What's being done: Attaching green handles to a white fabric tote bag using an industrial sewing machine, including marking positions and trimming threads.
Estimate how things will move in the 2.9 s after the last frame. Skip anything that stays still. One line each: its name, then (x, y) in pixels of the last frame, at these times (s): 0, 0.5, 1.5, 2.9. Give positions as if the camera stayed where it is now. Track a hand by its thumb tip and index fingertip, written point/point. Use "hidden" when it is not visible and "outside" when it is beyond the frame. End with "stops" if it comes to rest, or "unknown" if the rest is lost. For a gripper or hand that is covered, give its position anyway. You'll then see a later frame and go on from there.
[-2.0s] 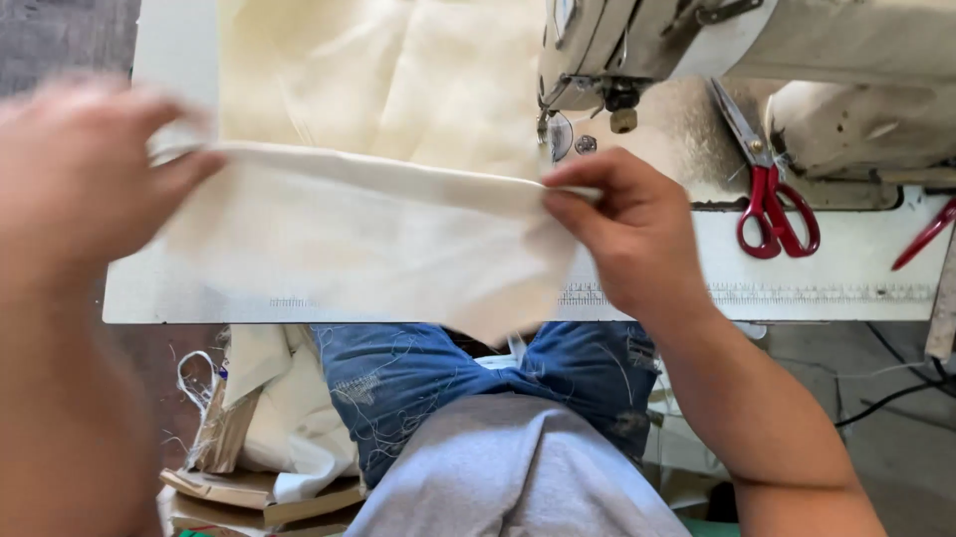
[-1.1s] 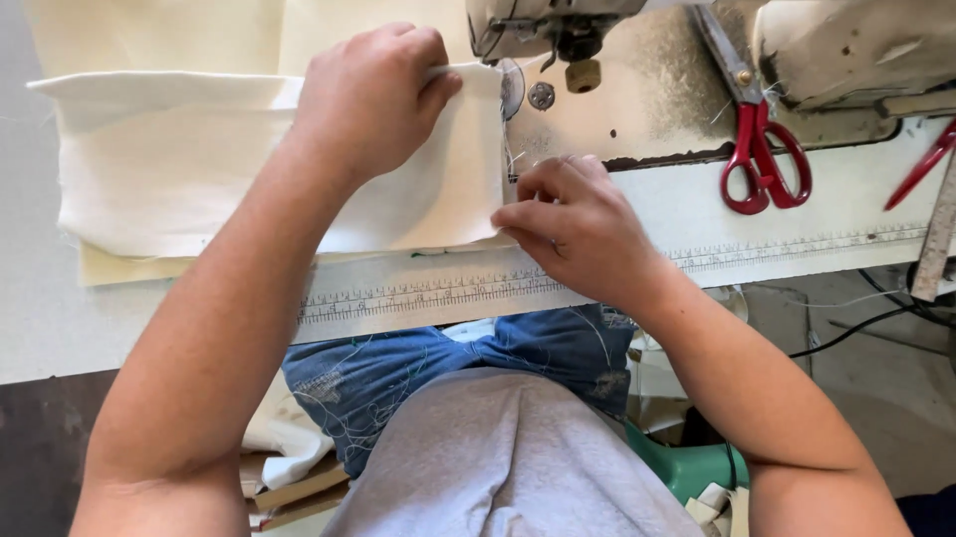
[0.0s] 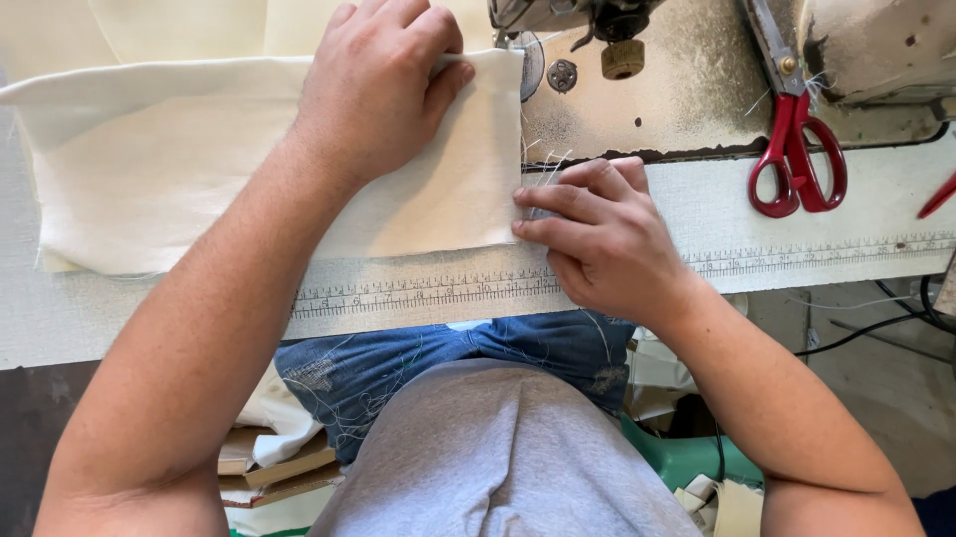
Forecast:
white fabric pocket piece: (269, 161) (266, 164) (266, 196) (261, 158)
left hand: (464, 69)/(442, 58) (454, 53)/(455, 41) (487, 178)/(485, 91) (501, 184)/(488, 70)
right hand: (547, 224)/(516, 231) (501, 225)/(511, 211) (506, 252)/(492, 151) (551, 244)/(511, 228)

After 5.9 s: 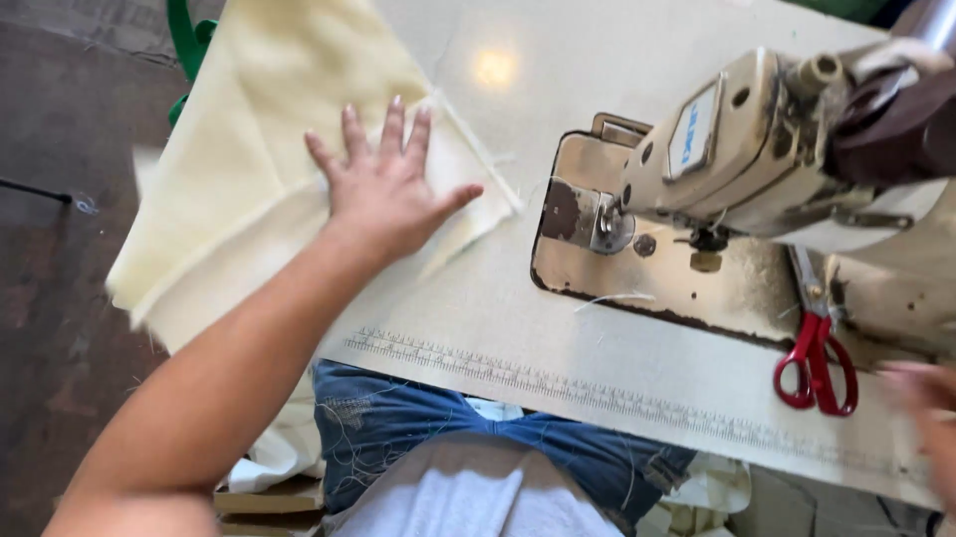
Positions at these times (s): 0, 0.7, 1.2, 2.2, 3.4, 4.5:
white fabric pocket piece: (306, 231) (358, 349) (350, 334) hidden (384, 182) (471, 268)
cream tote panel with green handle: (276, 142) (253, 246) (242, 245) hidden (361, 279) (433, 343)
red-handled scissors: (814, 325) (563, 426) (505, 348) (786, 348) (865, 299) (865, 299)
left hand: (479, 175)/(420, 103) (456, 283)/(393, 202) (453, 325)/(406, 234) unknown
right hand: (830, 375)/(844, 356) (611, 467)/(611, 498) (549, 418)/(551, 417) (762, 395)/(801, 417) (564, 284)/(586, 259) (653, 321)/(657, 330)

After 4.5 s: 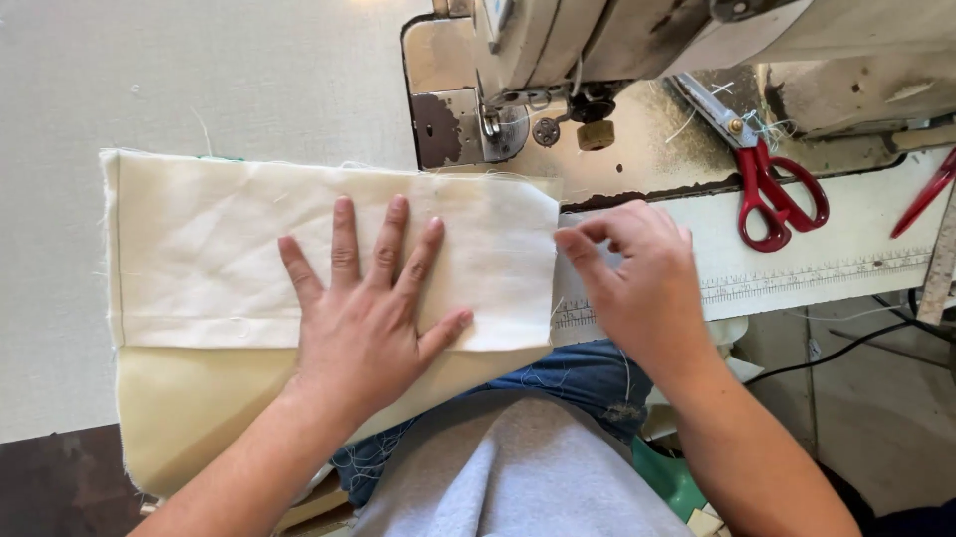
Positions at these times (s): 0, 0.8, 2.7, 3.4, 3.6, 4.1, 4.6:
white fabric pocket piece: (332, 254) (325, 257) (277, 242) (281, 236) (271, 233) stops
cream tote panel with green handle: (321, 355) (311, 357) (300, 327) (302, 325) (294, 325) stops
left hand: (470, 321)/(436, 220) (440, 296)/(401, 205) (492, 261)/(478, 156) (495, 254)/(480, 146) (492, 254)/(479, 145) (492, 263)/(478, 193) (487, 281)/(473, 223)
right hand: (555, 235)/(570, 239) (507, 281)/(511, 205) (598, 79)/(583, 91) (491, 180)/(497, 128) (493, 184)/(494, 128) (543, 178)/(543, 147) (519, 309)/(504, 284)

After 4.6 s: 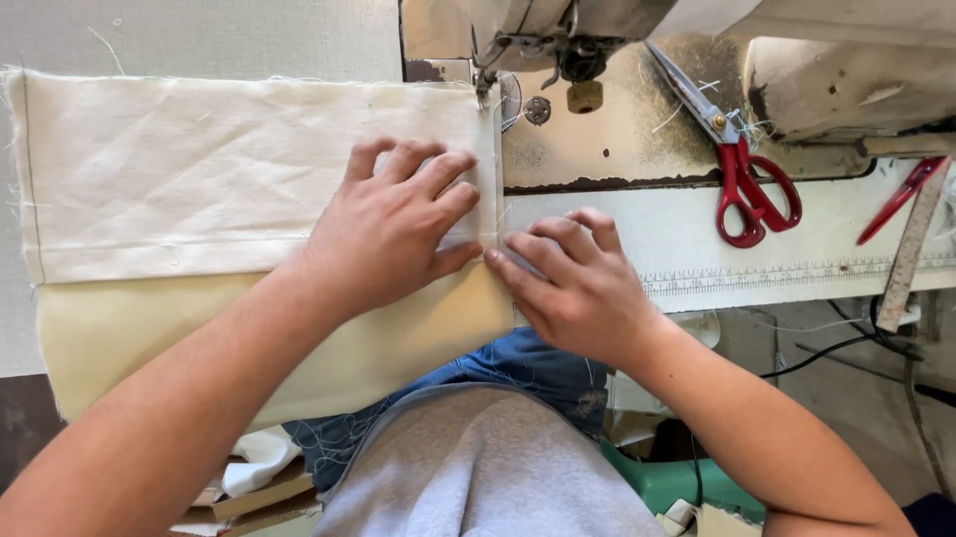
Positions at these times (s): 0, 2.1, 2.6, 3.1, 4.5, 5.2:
white fabric pocket piece: (257, 179) outside outside outside (7, 237) outside
cream tote panel with green handle: (269, 277) (264, 131) (269, 157) (27, 119) (7, 324) outside
red-handled scissors: (732, 149) (732, 149) (732, 149) (732, 149) (436, 228) (725, 155)
left hand: (475, 255)/(465, 196) (514, 124)/(479, 13) (500, 131)/(442, 38) (309, 114)/outside (272, 333)/(165, 220) outside

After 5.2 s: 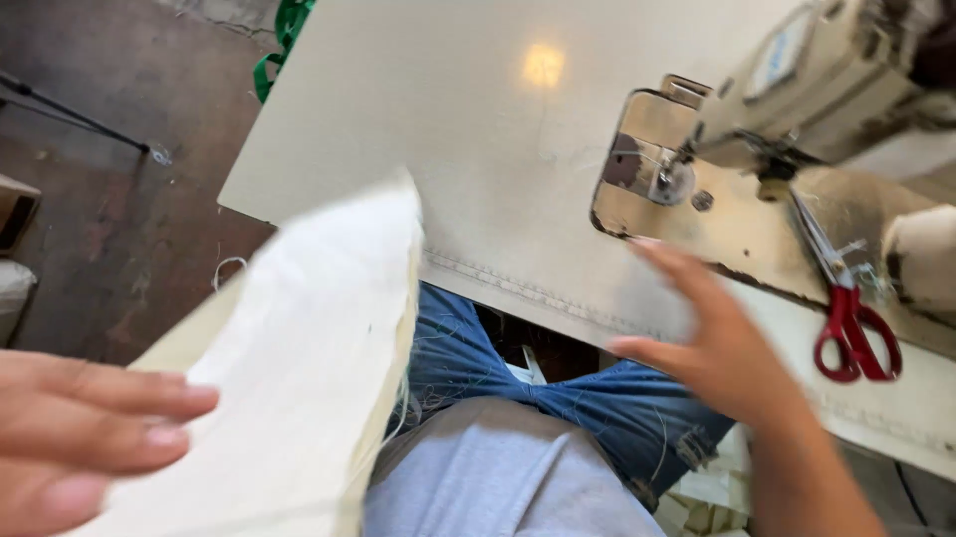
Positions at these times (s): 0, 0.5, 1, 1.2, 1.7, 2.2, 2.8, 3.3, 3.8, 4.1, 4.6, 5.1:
cream tote panel with green handle: (202, 343) (552, 313) (564, 313) (549, 296) (541, 265) (539, 258) (529, 250) (542, 236) stops
left hand: outside/(110, 485) (256, 241)/(269, 165) (320, 182)/(331, 202) (463, 132)/(445, 151) (520, 172)/(504, 111) (521, 177)/(494, 110) (637, 259)/(668, 193) (650, 240)/(661, 183) (647, 253)/(668, 183) (646, 255)/(668, 183) (651, 253)/(665, 182) (650, 261)/(670, 191)
right hand: (621, 351)/(642, 249) outside (850, 364)/(839, 363) (737, 269)/(737, 272) (637, 252)/(673, 194) (676, 271)/(720, 213) (633, 260)/(665, 196) (649, 238)/(677, 175) stops

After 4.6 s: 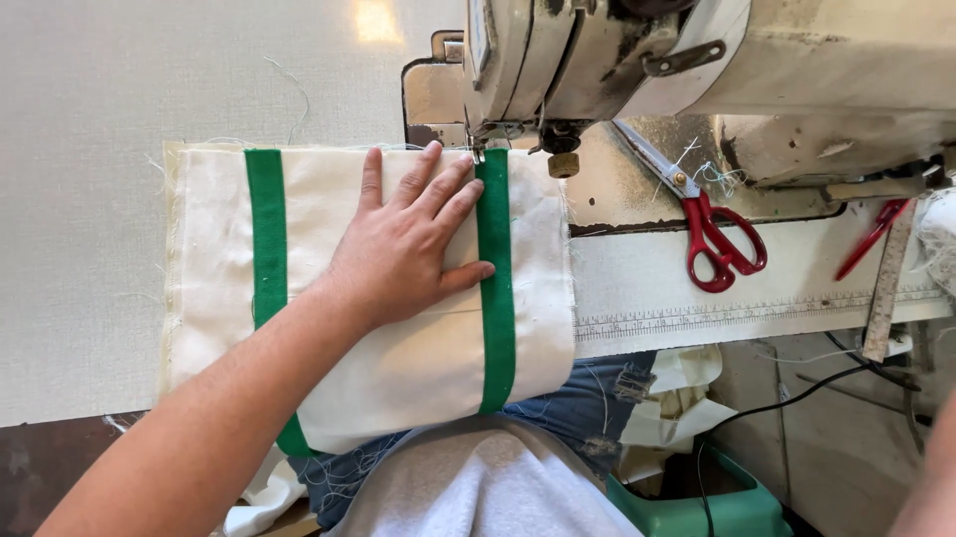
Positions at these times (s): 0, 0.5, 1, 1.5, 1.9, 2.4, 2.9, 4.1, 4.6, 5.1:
cream tote panel with green handle: (367, 301) (373, 303) (369, 295) (369, 292) (380, 275) (372, 239) (377, 219) (364, 199) (350, 210) (98, 181)
left hand: (496, 269)/(482, 179) (499, 277)/(491, 188) (497, 272)/(488, 181) (477, 290)/(474, 224) (481, 279)/(474, 213) (481, 225)/(473, 159) (493, 180)/(471, 119) (519, 171)/(456, 91) (522, 196)/(447, 128) (296, 134)/(213, 60)

